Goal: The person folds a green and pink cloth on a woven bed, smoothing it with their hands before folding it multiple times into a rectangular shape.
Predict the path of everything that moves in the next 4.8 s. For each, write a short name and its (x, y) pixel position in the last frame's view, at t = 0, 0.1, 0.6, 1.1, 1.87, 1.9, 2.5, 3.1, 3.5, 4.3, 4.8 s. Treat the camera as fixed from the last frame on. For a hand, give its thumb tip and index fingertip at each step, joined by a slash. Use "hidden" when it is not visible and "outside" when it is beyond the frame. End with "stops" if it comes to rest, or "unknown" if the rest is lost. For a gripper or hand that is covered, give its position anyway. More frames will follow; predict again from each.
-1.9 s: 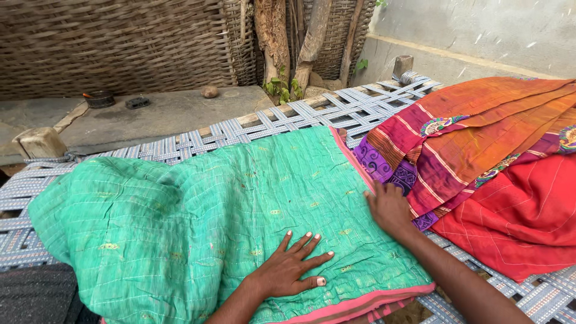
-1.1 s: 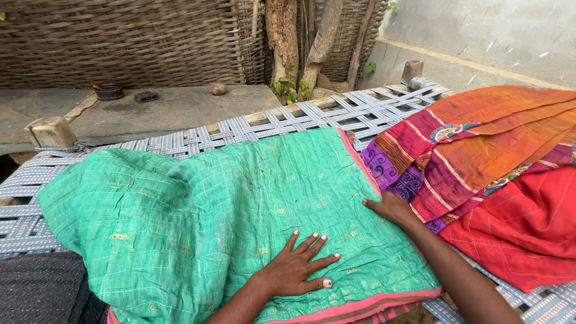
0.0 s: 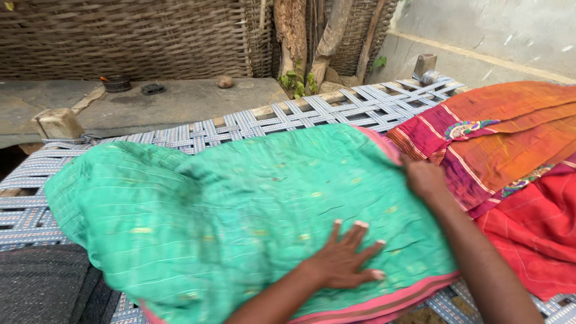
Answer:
green and pink quilted cloth: (248, 225) (260, 222) (263, 229) (260, 229) (248, 220) (247, 221) (260, 207) (264, 213) (264, 212) (232, 234) (216, 239)
left hand: (382, 277)/(383, 241) (404, 284)/(408, 256) (392, 294)/(402, 261) (146, 230)/(143, 189) (100, 288)/(96, 241) (100, 288)/(96, 241) (118, 266)/(120, 230) (176, 273)/(173, 248) (188, 272)/(157, 247) outside outside
right hand: (409, 168)/(403, 155) (430, 158)/(422, 146) (402, 173)/(394, 148) (254, 237)/(251, 202) (157, 300)/(133, 265) (161, 293)/(136, 263) (208, 202)/(203, 193) (200, 201)/(202, 212) (181, 210)/(173, 212) (83, 310)/(72, 243) outside

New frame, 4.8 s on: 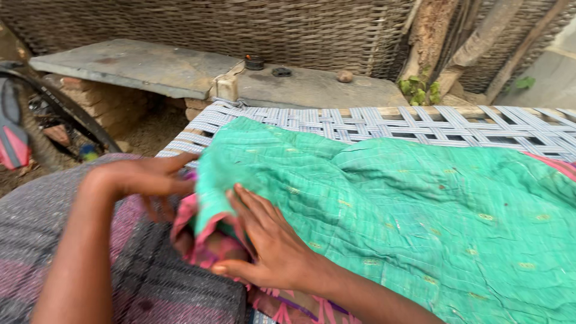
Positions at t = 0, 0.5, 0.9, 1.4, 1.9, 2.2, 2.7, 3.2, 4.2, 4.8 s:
green and pink quilted cloth: (360, 221) (358, 223) (359, 227) (362, 231) (374, 229) (352, 218) (357, 221) (361, 230) (357, 249) (355, 245)
left hand: (204, 189)/(203, 161) (164, 186)/(182, 138) (170, 179)/(192, 143) (198, 141)/(202, 149) (210, 159)/(186, 135) (162, 112)/(136, 95) (194, 97)/(161, 34) (130, 117)/(118, 98) (197, 300)/(196, 241) outside/(194, 260)
right hand: (222, 266)/(236, 194) (261, 165)/(266, 144) (171, 213)/(177, 186) outside outside outside (212, 300)/(211, 317) (158, 298)/(147, 289) (322, 262)/(306, 233) (360, 285)/(348, 247)

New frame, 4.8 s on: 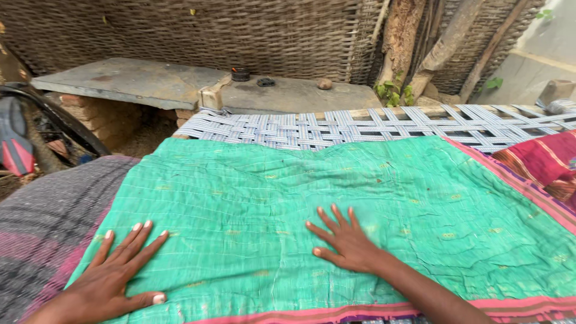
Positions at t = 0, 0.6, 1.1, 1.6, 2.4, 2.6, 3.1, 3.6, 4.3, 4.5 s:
green and pink quilted cloth: (311, 221) (307, 215) (308, 214) (303, 214) (297, 204) (297, 205) (296, 204) (293, 210) (297, 208) (300, 210)
left hand: (163, 299)/(170, 234) (207, 189)/(205, 163) (289, 156)/(281, 147) (280, 174)/(284, 160) (302, 151)/(289, 129) (299, 171)/(292, 155) (296, 170)/(288, 153) (317, 178)/(313, 162) (384, 240)/(380, 211) (383, 245)/(380, 214)
right hand: (315, 255)/(308, 225) (320, 196)/(322, 193) (321, 185)/(324, 170) (339, 158)/(335, 141) (333, 154)/(341, 136) (331, 169)/(334, 155) (376, 174)/(385, 161) (387, 184)/(387, 172) (378, 203)/(380, 182) (387, 198)/(387, 179)

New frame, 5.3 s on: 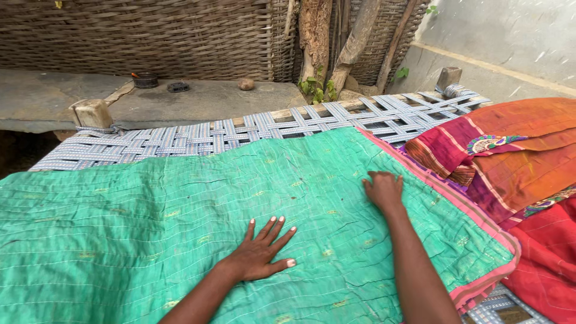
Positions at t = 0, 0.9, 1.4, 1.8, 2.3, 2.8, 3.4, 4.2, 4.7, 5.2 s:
green and pink quilted cloth: (203, 236) (232, 215) (242, 213) (252, 211) (253, 206) (254, 206) (238, 214) (210, 228) stops
left hand: (292, 264)/(293, 229) (343, 185)/(329, 167) (342, 185)/(328, 168) (352, 150)/(339, 160) (372, 172)/(363, 140) (300, 122)/(292, 129) (272, 117)/(272, 122) (233, 177)/(219, 156) (280, 176)/(269, 158) (276, 164)/(260, 164)
right hand: (362, 183)/(368, 174) (397, 174)/(413, 176) (404, 177)/(414, 169) (425, 200)/(414, 169) (380, 221)/(373, 199) (401, 220)/(380, 193) (384, 224)/(387, 216) (252, 304)/(231, 294) (311, 286)/(301, 246) (343, 239)/(351, 215)

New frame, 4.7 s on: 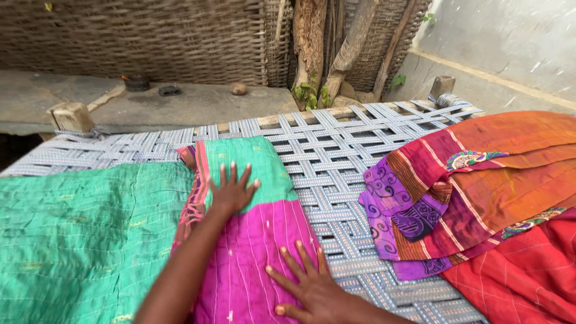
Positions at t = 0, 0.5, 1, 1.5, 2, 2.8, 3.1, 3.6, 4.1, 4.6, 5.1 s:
green and pink quilted cloth: (171, 238) (174, 240) (185, 232) (232, 229) (230, 228) (221, 231) (219, 232) (220, 231) (211, 234) stops
left hand: (256, 185)/(246, 166) (255, 172)/(239, 172) (280, 160)/(264, 157) (317, 142)/(303, 134) (282, 165)/(269, 153) (261, 168)/(256, 152) (247, 175)/(249, 171) (252, 174)/(250, 165) (250, 181)/(244, 188) (256, 214)/(242, 188) (249, 206)/(238, 200)
right hand: (276, 311)/(266, 266) (315, 257)/(327, 230) (317, 296)/(316, 249) (396, 272)/(380, 244) (360, 295)/(350, 259) outside/(330, 290) outside/(328, 291) outside/(328, 289) outside/(328, 291) outside/(262, 289) outside/(263, 298)

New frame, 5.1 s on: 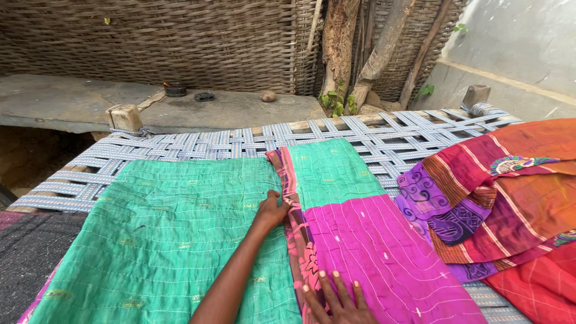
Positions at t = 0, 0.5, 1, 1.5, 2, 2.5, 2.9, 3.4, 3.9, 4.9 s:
green and pink quilted cloth: (259, 229) (255, 230) (254, 231) (252, 228) (251, 231) (252, 231) (251, 232) (252, 231) (252, 229) (245, 228)
left hand: (288, 203)/(277, 197) (293, 206)/(285, 190) (294, 193)/(281, 187) (281, 194)/(272, 175) (285, 194)/(275, 176) (280, 199)/(274, 177) (313, 197)/(305, 171) (317, 219)/(306, 191) (317, 221)/(307, 192) (265, 165)/(263, 164)
right hand: (311, 317)/(307, 285) (325, 316)/(320, 285) (364, 281)/(326, 251) (308, 320)/(292, 300) (338, 241)/(339, 223) (351, 249)/(366, 221) (348, 248)/(363, 220) (355, 244)/(361, 220) (315, 191)/(317, 171) (315, 192)/(316, 174)

